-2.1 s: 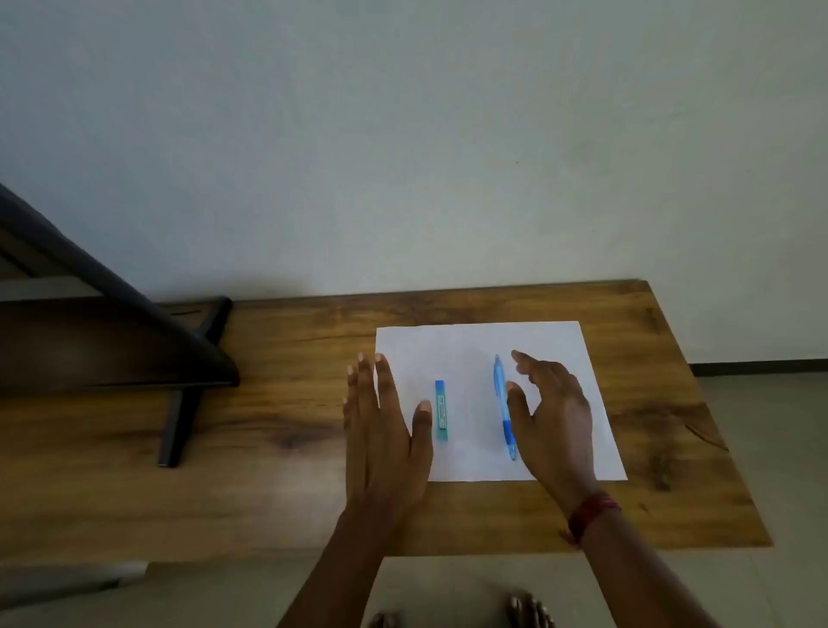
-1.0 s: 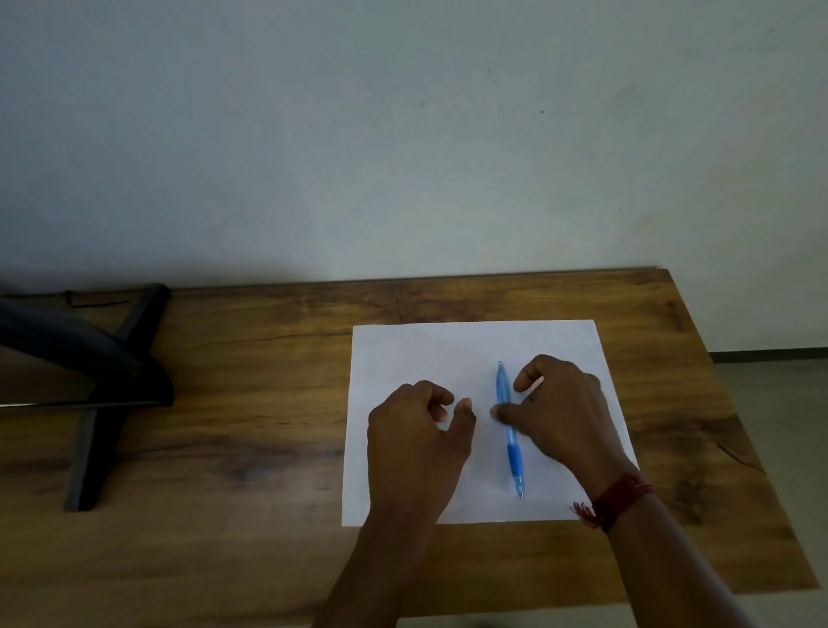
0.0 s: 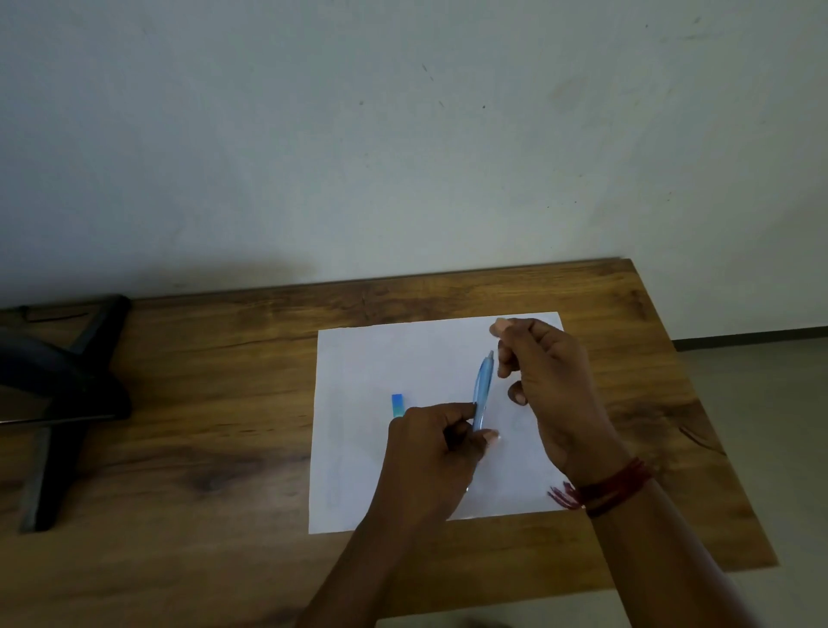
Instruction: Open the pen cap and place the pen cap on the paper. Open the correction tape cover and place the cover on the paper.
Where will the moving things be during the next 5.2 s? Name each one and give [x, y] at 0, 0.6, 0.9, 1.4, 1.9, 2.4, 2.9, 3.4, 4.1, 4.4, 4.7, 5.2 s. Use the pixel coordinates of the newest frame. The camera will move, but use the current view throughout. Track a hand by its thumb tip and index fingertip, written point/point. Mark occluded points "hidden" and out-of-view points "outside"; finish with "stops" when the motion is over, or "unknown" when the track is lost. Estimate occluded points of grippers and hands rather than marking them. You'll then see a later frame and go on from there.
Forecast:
small translucent blue pen cap: [494, 330] [500, 369] stops
tiny grey pencil eraser: [492, 354] [462, 343] [465, 344] [481, 349] [507, 335] [501, 397] [508, 397] stops
teal lead refill case (correction tape): [399, 410] [399, 410] [399, 410] [399, 410] [399, 410] [399, 410] [399, 410] [399, 410] [399, 410] [399, 410] [403, 436] [401, 413]
left hand: [494, 419]/[482, 409] [486, 411]/[472, 406] [488, 414]/[474, 416] [488, 415]/[474, 414] [492, 413]/[481, 409] [490, 407]/[467, 386] [487, 405]/[463, 384] [500, 422]/[472, 392] [366, 376]/[358, 400] [381, 394]/[366, 418] [403, 405]/[380, 436] [413, 404]/[393, 426]
right hand: [501, 328]/[490, 342] [502, 358]/[511, 367] [505, 343]/[515, 349] [484, 341]/[478, 346] [510, 328]/[504, 338] [496, 389]/[516, 400] [512, 352]/[523, 368] [466, 415]/[483, 425] [465, 413]/[496, 427] [466, 414]/[497, 425] [452, 360]/[476, 378] [410, 376]/[414, 376]

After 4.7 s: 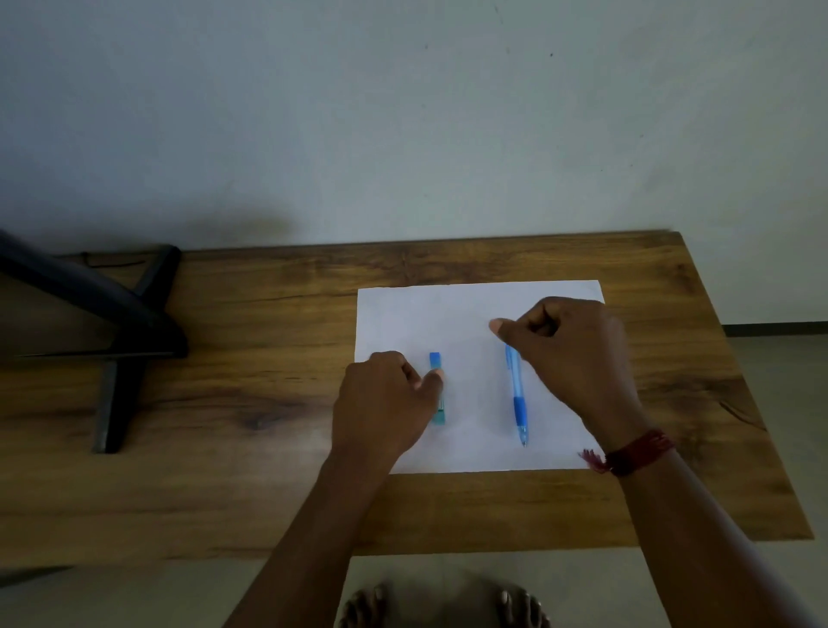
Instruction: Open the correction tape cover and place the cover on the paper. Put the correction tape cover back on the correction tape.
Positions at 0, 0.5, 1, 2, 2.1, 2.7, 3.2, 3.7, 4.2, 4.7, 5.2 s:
teal lead refill case (correction tape): [439, 392] [430, 368] [419, 355] [365, 329] [355, 323] [346, 318] [371, 321] [393, 320] [393, 307] [367, 295] [365, 297]
blue cover of the refill case: [435, 357] [440, 348] [438, 329] [418, 339] [409, 353] [380, 390] stops
left hand: [441, 362]/[418, 390] [451, 362]/[431, 381] [442, 355]/[431, 346] [390, 322]/[384, 320] [378, 316]/[370, 314] [373, 313]/[366, 309] [397, 318]/[392, 316] [407, 326]/[398, 283] [400, 300]/[383, 271] [368, 291]/[348, 273] [365, 289]/[347, 274]
right hand: [493, 320]/[517, 338] [450, 334]/[454, 335] [437, 318]/[433, 331] [417, 336]/[416, 329] [403, 351]/[405, 340] [380, 395]/[379, 382] [437, 309]/[431, 289] [441, 321]/[435, 315] [433, 331]/[416, 328] [427, 346]/[419, 329] [444, 344]/[442, 322]

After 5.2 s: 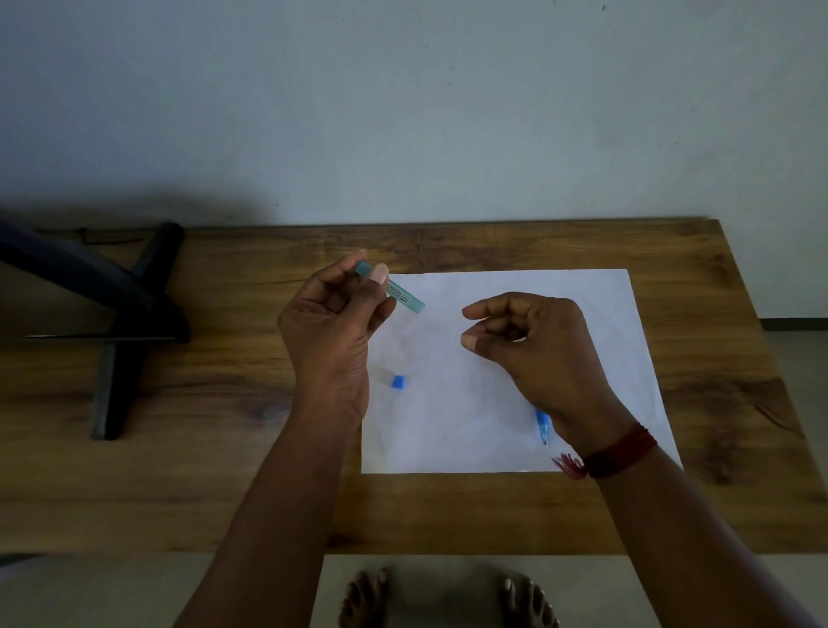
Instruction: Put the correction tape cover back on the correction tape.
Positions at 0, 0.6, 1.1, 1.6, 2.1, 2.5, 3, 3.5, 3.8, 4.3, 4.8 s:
teal lead refill case (correction tape): [391, 287] [399, 292] [394, 292] [396, 292] [400, 294] [399, 291] [407, 284] [386, 287] [393, 288] [438, 308] [445, 312]
blue cover of the refill case: [397, 382] [397, 382] [397, 382] [397, 382] [397, 382] [397, 382] [397, 382] [400, 386] [403, 375] [479, 297] [473, 299]
left hand: [384, 276]/[364, 258] [393, 279]/[376, 264] [391, 281]/[374, 268] [393, 280]/[377, 268] [396, 281]/[380, 267] [393, 279]/[378, 270] [391, 281]/[378, 274] [381, 303]/[389, 279] [388, 301]/[396, 281] [440, 316]/[442, 292] [447, 316]/[450, 294]
right hand: [466, 336]/[465, 313] [480, 346]/[472, 325] [476, 358]/[467, 332] [474, 350]/[467, 329] [477, 355]/[480, 333] [463, 361]/[481, 340] [473, 320]/[471, 312] [387, 386]/[388, 361] [399, 367]/[398, 357] [489, 294]/[485, 280] [484, 298]/[478, 281]

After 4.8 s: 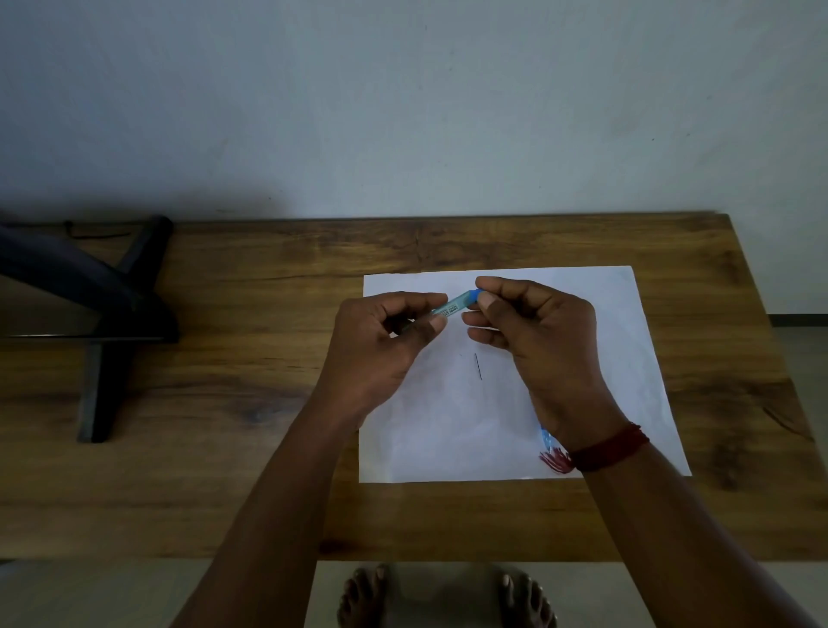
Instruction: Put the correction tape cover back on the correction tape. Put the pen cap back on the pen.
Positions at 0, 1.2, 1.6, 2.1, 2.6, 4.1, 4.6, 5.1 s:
teal lead refill case (correction tape): [442, 311] [451, 317] [440, 304] [438, 309] [440, 314] [435, 375] stops
blue cover of the refill case: [472, 297] hidden [476, 291] [473, 303] [468, 298] [432, 339] [425, 338] [425, 338]
left hand: [445, 315]/[448, 292] [443, 324]/[449, 297] [432, 311]/[435, 286] [428, 309]/[431, 287] [441, 319]/[441, 295] [446, 377]/[423, 370] [407, 332]/[388, 344] [395, 321]/[390, 327]
right hand: [483, 296]/[478, 278] [473, 316]/[459, 292] [487, 289]/[483, 269] [479, 299]/[477, 287] [480, 299]/[475, 273] [482, 380]/[481, 348] [476, 378]/[473, 350] [477, 381]/[473, 357]

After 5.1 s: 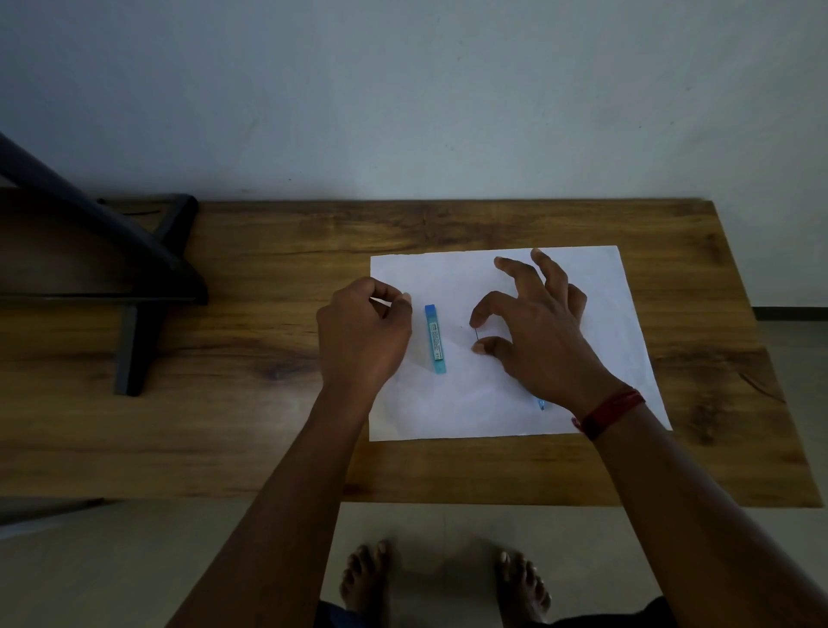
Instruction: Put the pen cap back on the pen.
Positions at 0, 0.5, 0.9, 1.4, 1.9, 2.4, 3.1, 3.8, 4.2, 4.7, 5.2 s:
blue mechanical pencil (pen): [541, 404] [541, 404] [541, 404] [541, 404] [541, 404] [541, 404] [541, 404] [536, 336] [518, 324] [507, 319] [510, 317]
thin pencil lead: [476, 335] [467, 340] [464, 333] [464, 333] [464, 334] [466, 318] hidden hidden hidden hidden hidden
left hand: [403, 289]/[398, 295] [403, 286]/[398, 293] [406, 286]/[402, 294] [396, 283]/[394, 285] [402, 282]/[400, 286] [412, 282]/[410, 287] [569, 331]/[530, 346] [557, 329]/[531, 339] [530, 328]/[514, 331] [516, 321]/[505, 321] [519, 320]/[507, 321]
right hand: [477, 348]/[474, 325] [467, 338]/[471, 333] [485, 314]/[486, 311] [453, 347]/[456, 317] [457, 348]/[462, 324] [471, 312]/[479, 304] [599, 266]/[608, 256] [573, 248]/[581, 245] [547, 249]/[546, 246] [540, 240]/[542, 235] [550, 235]/[548, 232]

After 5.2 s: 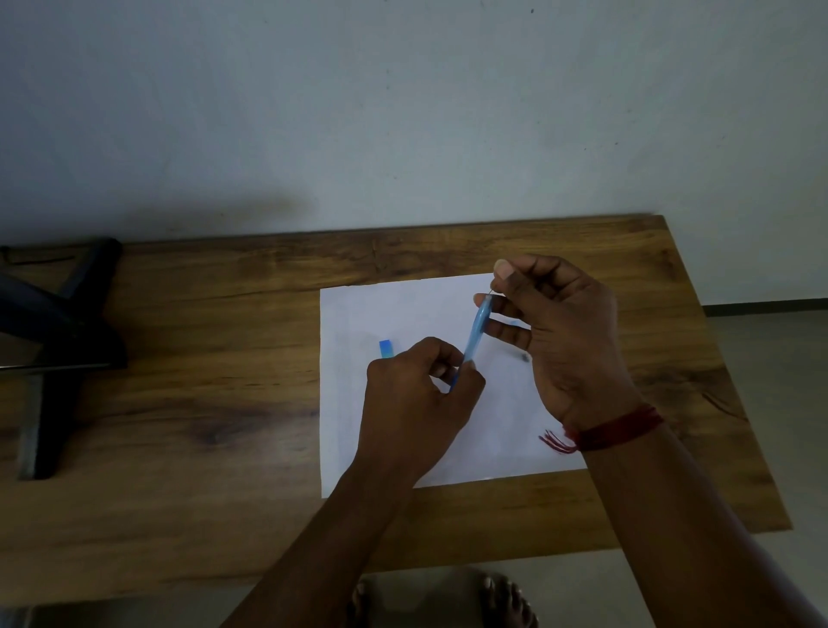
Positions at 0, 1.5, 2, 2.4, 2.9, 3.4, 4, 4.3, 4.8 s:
blue mechanical pencil (pen): [467, 359] [478, 340] [473, 357] [466, 353] [451, 364] [461, 367] [454, 364] [446, 363] [443, 361]
tiny grey pencil eraser: [525, 359] [525, 359] [522, 358] [520, 357] [517, 356] [501, 326] [477, 300] stops
left hand: [477, 360]/[464, 363] [488, 345]/[473, 342] [479, 356]/[467, 357] [474, 355]/[458, 351] [454, 363]/[448, 363] [466, 369]/[463, 370] [457, 368]/[449, 363] [449, 369]/[440, 364] [446, 368]/[438, 362]
right hand: [500, 272]/[499, 267] [522, 272]/[505, 284] [519, 320]/[520, 294] [495, 335]/[506, 335] [523, 347]/[530, 344] [508, 322]/[510, 317] [489, 300]/[480, 288] [482, 301]/[475, 290] [482, 302]/[474, 292]

